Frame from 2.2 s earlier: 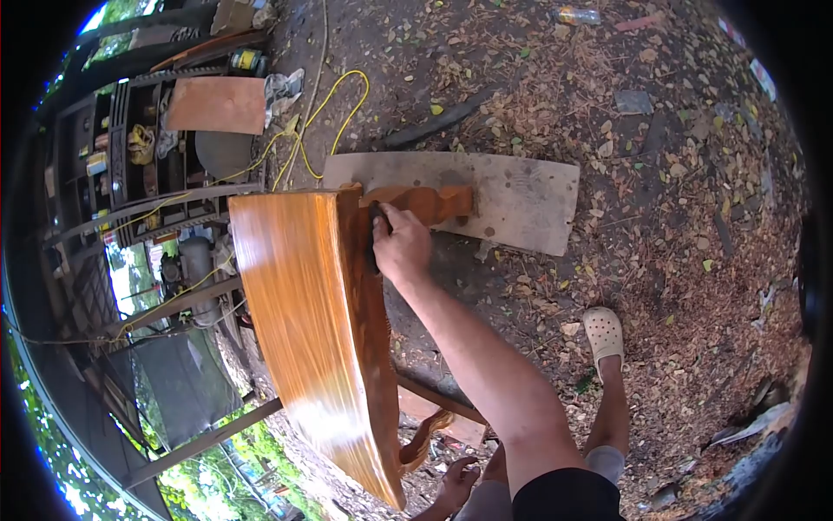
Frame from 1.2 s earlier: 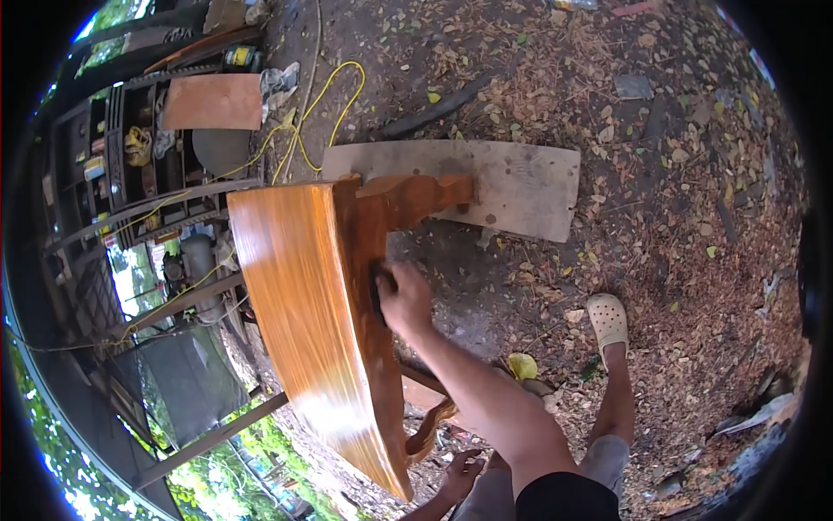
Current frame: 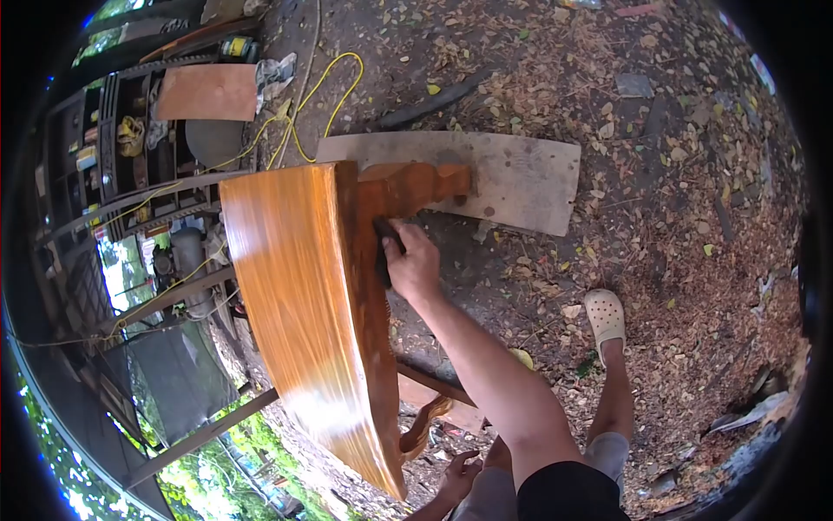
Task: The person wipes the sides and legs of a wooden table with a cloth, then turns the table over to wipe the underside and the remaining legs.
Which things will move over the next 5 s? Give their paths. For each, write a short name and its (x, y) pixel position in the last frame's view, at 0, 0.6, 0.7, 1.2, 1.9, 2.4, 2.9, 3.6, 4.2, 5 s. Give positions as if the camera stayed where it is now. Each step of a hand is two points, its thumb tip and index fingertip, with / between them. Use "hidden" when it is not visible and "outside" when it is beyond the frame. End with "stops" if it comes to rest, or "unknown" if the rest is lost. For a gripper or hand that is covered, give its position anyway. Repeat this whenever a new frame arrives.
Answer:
dark wiping cloth: (384, 244) (377, 204) (378, 242) (386, 350) (401, 378) (395, 416) (396, 428) (403, 451) (404, 466) (413, 468)
left hand: (478, 463)/(475, 456) (475, 466)/(472, 459) (474, 466)/(472, 459) (472, 470)/(468, 464) (454, 477)/(453, 467) (396, 503)/(397, 496) outside outside outside outside
right hand: (387, 243)/(389, 226) (376, 199)/(383, 184) (378, 228)/(383, 214) (385, 350)/(384, 335) (402, 375)/(403, 362) (394, 405)/(392, 397) (394, 424)/(393, 418) (403, 447)/(401, 442) (403, 464)/(402, 460) (412, 463)/(413, 456)

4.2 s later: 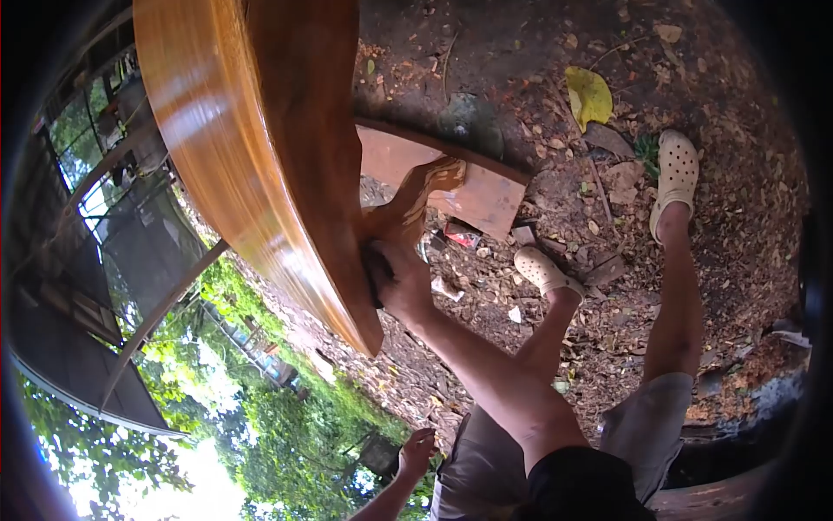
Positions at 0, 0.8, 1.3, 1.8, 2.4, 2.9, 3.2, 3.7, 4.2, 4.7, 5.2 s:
dark wiping cloth: (375, 270) (396, 278) (528, 54) hidden hidden (346, 97) (371, 270) (443, 194) hidden hidden (359, 153)
left hand: (431, 437)/(431, 429) (439, 438)/(439, 432) (402, 424)/(403, 415) (469, 387)/(468, 376) (438, 416)/(437, 403) (420, 424)/(421, 416) (421, 436)/(422, 430) (437, 408)/(438, 402) (454, 408)/(454, 400) (441, 425)/(442, 417) (427, 450)/(428, 443)
right hand: (374, 266)/(371, 253) (393, 265)/(396, 248) (524, 16)/(517, 6) unknown

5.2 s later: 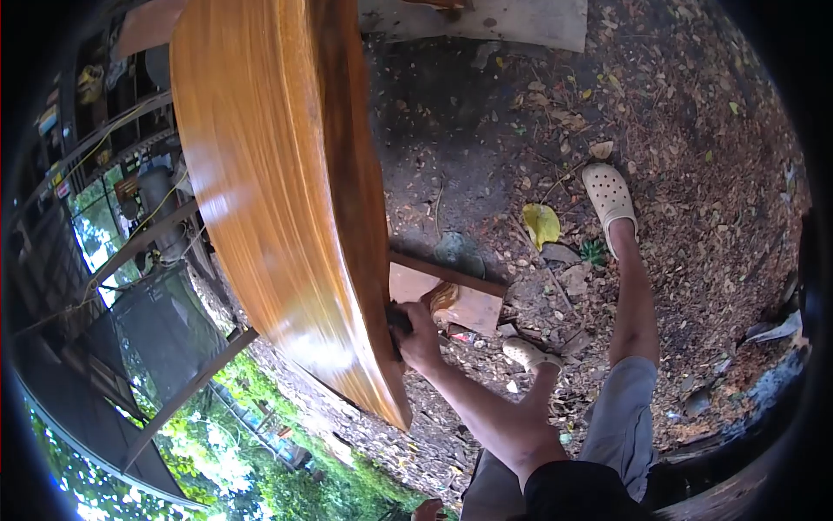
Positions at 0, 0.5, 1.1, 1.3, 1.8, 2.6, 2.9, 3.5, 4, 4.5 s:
dark wiping cloth: (397, 324) (408, 387) (408, 391) (438, 389) (503, 308) (513, 260) (512, 242) (504, 215) (540, 188) (506, 289)
left hand: (448, 489)/(449, 486) (452, 496)/(453, 493) (451, 500)/(453, 498) (450, 500)/(451, 498) (442, 497)/(442, 495) (440, 486)/(440, 485) (451, 474)/(452, 473) (469, 420)/(470, 418) (513, 421)/(513, 410) (528, 391)/(526, 390)
right hand: (392, 325)/(396, 309) (403, 388)/(403, 377) (411, 388)/(408, 382) (439, 389)/(440, 386) (509, 296)/(513, 288) (522, 247)/(523, 239) (521, 228)/(524, 220) (509, 204)/(512, 192) (544, 168)/(545, 159) (500, 282)/(493, 266)

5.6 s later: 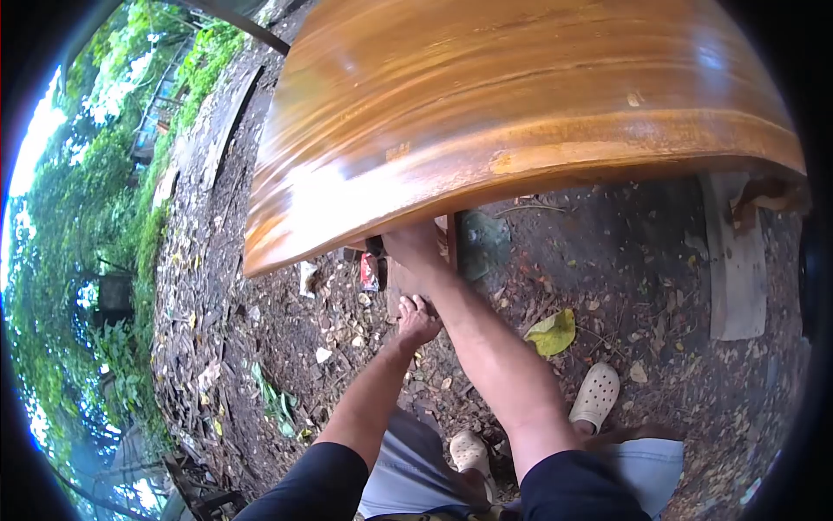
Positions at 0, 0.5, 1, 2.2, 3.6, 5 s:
dark wiping cloth: (376, 246) (386, 244) (390, 248) (417, 245) (443, 258) (362, 261)
left hand: (446, 320)/(416, 293) (442, 326)/(434, 307) (447, 334)/(442, 312) (448, 339)/(425, 305) (447, 341)/(424, 306) (418, 337)/(410, 312)
right hand: (379, 210)/(377, 202) (394, 210)/(394, 198) (395, 240)/(393, 224) (426, 218)/(425, 212) (442, 247)/(445, 240) (360, 249)/(355, 233)

